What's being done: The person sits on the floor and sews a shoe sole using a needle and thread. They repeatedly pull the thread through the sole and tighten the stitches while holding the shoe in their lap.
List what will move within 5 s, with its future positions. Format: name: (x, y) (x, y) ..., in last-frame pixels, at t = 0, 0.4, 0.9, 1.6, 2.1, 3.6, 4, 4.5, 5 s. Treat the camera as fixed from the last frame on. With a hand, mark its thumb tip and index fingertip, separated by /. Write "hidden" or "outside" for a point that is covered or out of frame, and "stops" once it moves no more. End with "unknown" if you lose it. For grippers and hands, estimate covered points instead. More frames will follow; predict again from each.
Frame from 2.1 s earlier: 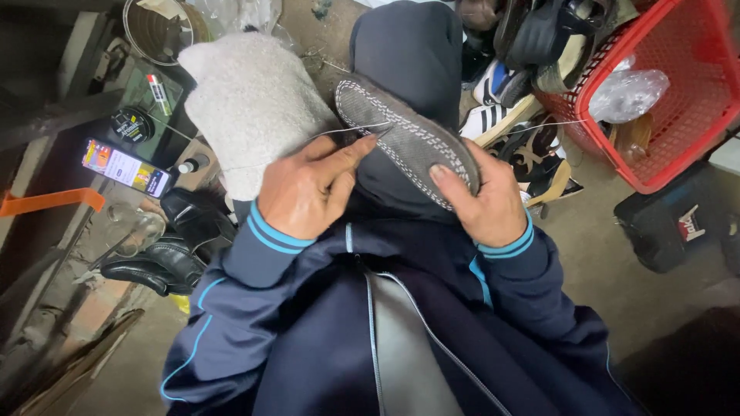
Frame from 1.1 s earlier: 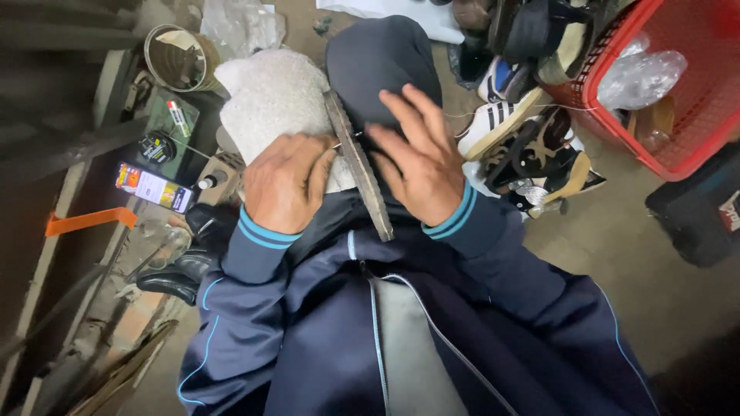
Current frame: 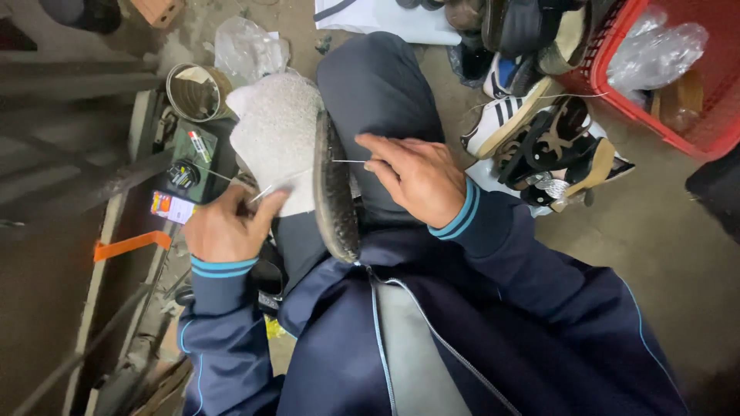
dark shoe sole with white stitching: (332, 185) (334, 191) (341, 186) (364, 169) (356, 171) (371, 157) (379, 150) (382, 147) (372, 156)
sewing awl needle: (261, 194) (287, 194) (327, 182) (345, 166) (192, 260) (348, 171) (352, 153) (360, 147) (349, 158)
white thread: (349, 162) (347, 198) (315, 175) (325, 158) (211, 217) hidden (322, 162) stops
left hand: (285, 199)/(249, 212) (296, 194)/(297, 213) (335, 190)/(332, 186) (335, 165)/(337, 165) (186, 239)/(197, 243) (355, 176)/(347, 153) (345, 188)/(351, 158) (348, 180)/(359, 159) (327, 185)/(346, 170)
right hand: (369, 157)/(357, 137) (394, 202)/(384, 211) (342, 226)/(350, 166) (389, 200)/(392, 190) (364, 230)/(377, 180) (391, 179)/(398, 154) (408, 167)/(412, 156) (408, 164)/(415, 152) (392, 179)/(403, 151)

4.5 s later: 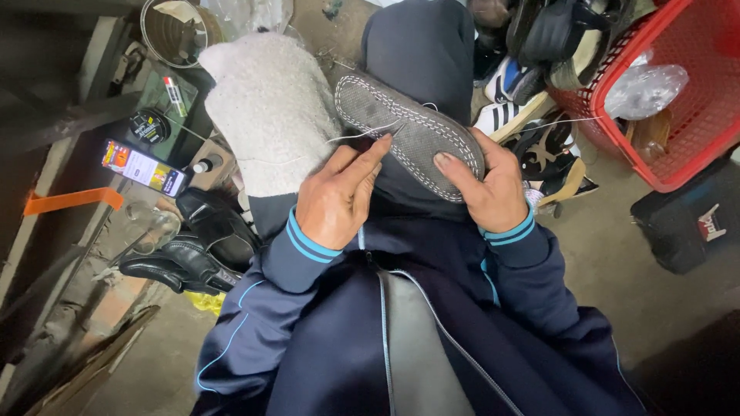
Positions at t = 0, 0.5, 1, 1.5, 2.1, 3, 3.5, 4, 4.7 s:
dark shoe sole with white stitching: (410, 135) (403, 143) (390, 149) (377, 158) (373, 160) (372, 162) (371, 164) (362, 162) (396, 150)
sewing awl needle: (393, 132) (380, 141) (367, 144) (353, 146) (358, 145) (336, 157) (301, 171) (337, 171) (373, 154)
white thread: (353, 136) (353, 136) (353, 136) (397, 124) (393, 139) (389, 147) (393, 162) (342, 156) (372, 130)
left hand: (373, 165)/(389, 144) (351, 167)/(373, 154) (345, 149)/(375, 143) (346, 154)/(348, 150) (352, 148)/(347, 151) (351, 165)/(323, 168) (317, 174)/(297, 194) (332, 170)/(326, 175) (370, 148)/(360, 139)
right hand: (437, 157)/(444, 145) (423, 170)/(436, 143) (381, 190)/(404, 149) (404, 140)/(404, 111) (410, 146)/(399, 139) (405, 155)/(390, 118) (425, 175)/(409, 181) (360, 221)/(376, 145) (437, 166)/(465, 201)

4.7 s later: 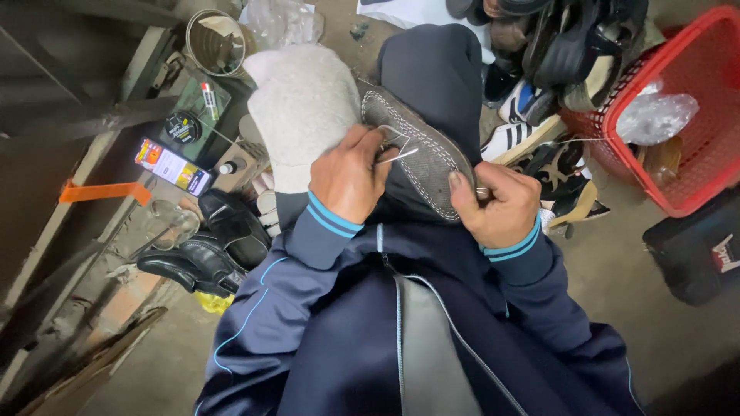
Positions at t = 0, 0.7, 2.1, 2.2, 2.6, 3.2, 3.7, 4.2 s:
dark shoe sole with white stitching: (420, 153) (391, 155) (408, 148) (412, 147) (422, 150) (444, 139) (448, 138) (444, 144)
sewing awl needle: (397, 157) hidden hidden hidden hidden (376, 141) (370, 132) (383, 123)
white thread: (397, 134) (261, 164) hidden hidden hidden (378, 144) stops
left hand: (394, 151)/(385, 143) (224, 184)/(230, 197) (389, 169)/(396, 147) (390, 167)/(397, 146) (398, 166)/(403, 150) (358, 167)/(366, 137) (352, 171)/(356, 137) (363, 170)/(364, 132)
right hand: (458, 169)/(484, 204) (488, 152)/(496, 172) (411, 192)/(420, 163) (426, 186)/(432, 171) (447, 180)/(456, 191) (489, 160)/(501, 190) (491, 162)/(495, 178) (481, 165)/(488, 180)

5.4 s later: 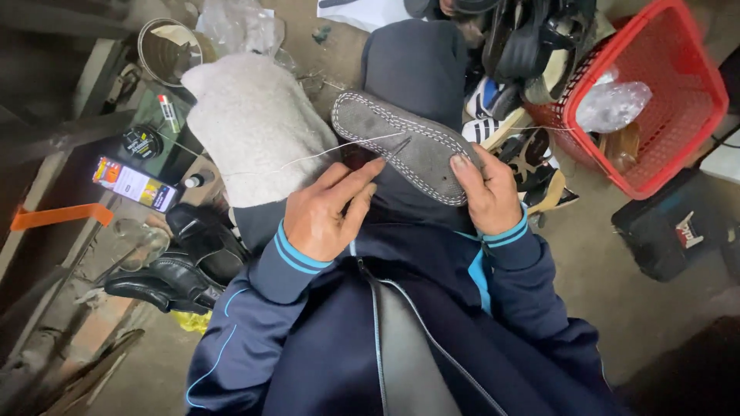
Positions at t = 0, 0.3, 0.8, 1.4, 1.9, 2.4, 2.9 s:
dark shoe sole with white stitching: (407, 146) (407, 146) (409, 147) (371, 165) (363, 170) (357, 172) (367, 176)
white thread: (330, 150) (330, 150) (330, 150) (355, 162) (373, 170) (336, 181) hidden
left hand: (367, 184)/(383, 165) (373, 179)/(387, 162) (370, 179)/(385, 164) (343, 174)/(369, 159) (337, 168)/(341, 162) (336, 169)/(341, 166) (340, 170)/(350, 163)
right hand: (446, 157)/(456, 141) (455, 162)/(447, 157) (451, 166)/(446, 164) (378, 205)/(394, 165) (447, 141)/(456, 125) (407, 167)/(406, 167) (379, 162)/(381, 148)

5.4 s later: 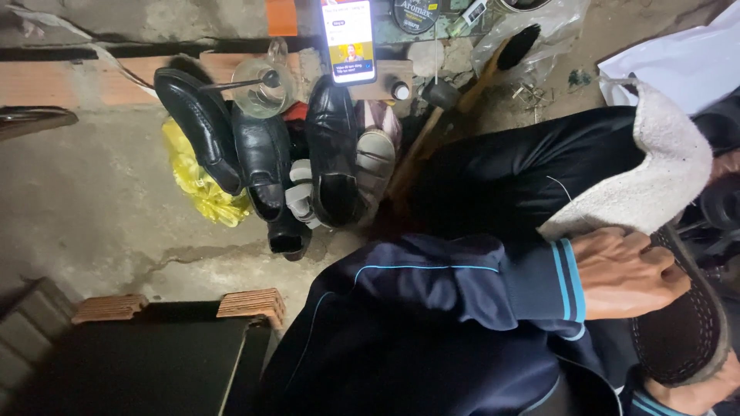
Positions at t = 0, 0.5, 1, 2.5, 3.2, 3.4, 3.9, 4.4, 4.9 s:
dark shoe sole with white stitching: (682, 310) (683, 312) (680, 291) outside (672, 308) (692, 314) (711, 318) (700, 323) (668, 301)
sewing awl needle: hidden hidden hidden (657, 277) (681, 299) (680, 305) (571, 301) (657, 286) (623, 296)
white thread: hidden hidden hidden outside outside outside (711, 320) outside outside
left hand: (651, 270)/(657, 272) (666, 283)/(665, 286) (663, 272)/(672, 264) (663, 283)/(673, 263) (692, 294)/(680, 290) (691, 299)/(683, 294) (602, 261)/(598, 270) (650, 296)/(672, 274) (634, 292)/(649, 285)

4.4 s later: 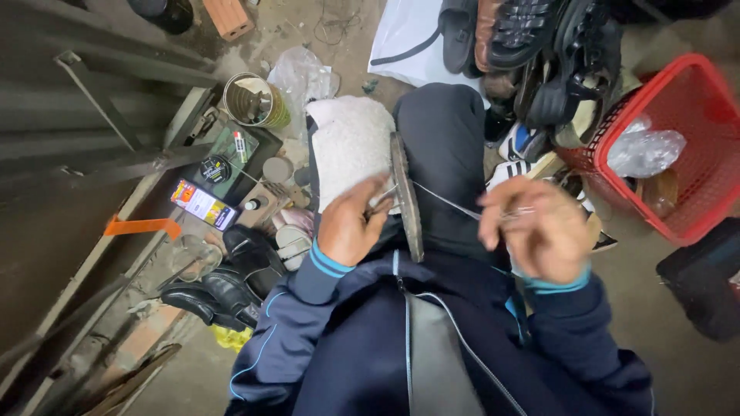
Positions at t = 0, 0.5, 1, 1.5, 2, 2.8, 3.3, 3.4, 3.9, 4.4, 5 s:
dark shoe sole with white stitching: (406, 196) (420, 192) (457, 175) (456, 172) (458, 172) (420, 172) (410, 185) stops
sewing awl needle: (385, 194) (398, 214) (402, 165) (465, 171) (466, 170) (410, 172) (396, 177) (393, 178) (380, 185) (367, 192) (345, 200)
white thread: (449, 202) (456, 224) (447, 153) (447, 153) (447, 153) (447, 153) (457, 156) (439, 161) (436, 161) (440, 170) (451, 193)
left hand: (391, 204)/(385, 179) (402, 205)/(412, 191) (383, 190)/(395, 172) (439, 194)/(458, 178) (442, 193)/(459, 179) (391, 184)/(415, 176) (377, 197)/(394, 178) (394, 185)/(391, 181) (395, 179)/(389, 184) (396, 203)/(354, 202) (352, 204)/(347, 214)
right hand: (537, 203)/(518, 209) (426, 257)/(438, 219) (482, 192)/(485, 183) (481, 195)/(487, 189) (480, 197)/(489, 189) (423, 201)/(436, 181) (477, 159)/(481, 141) (435, 177)/(435, 160) (437, 172)/(425, 163) (437, 180)/(430, 154) (469, 221)/(453, 225)

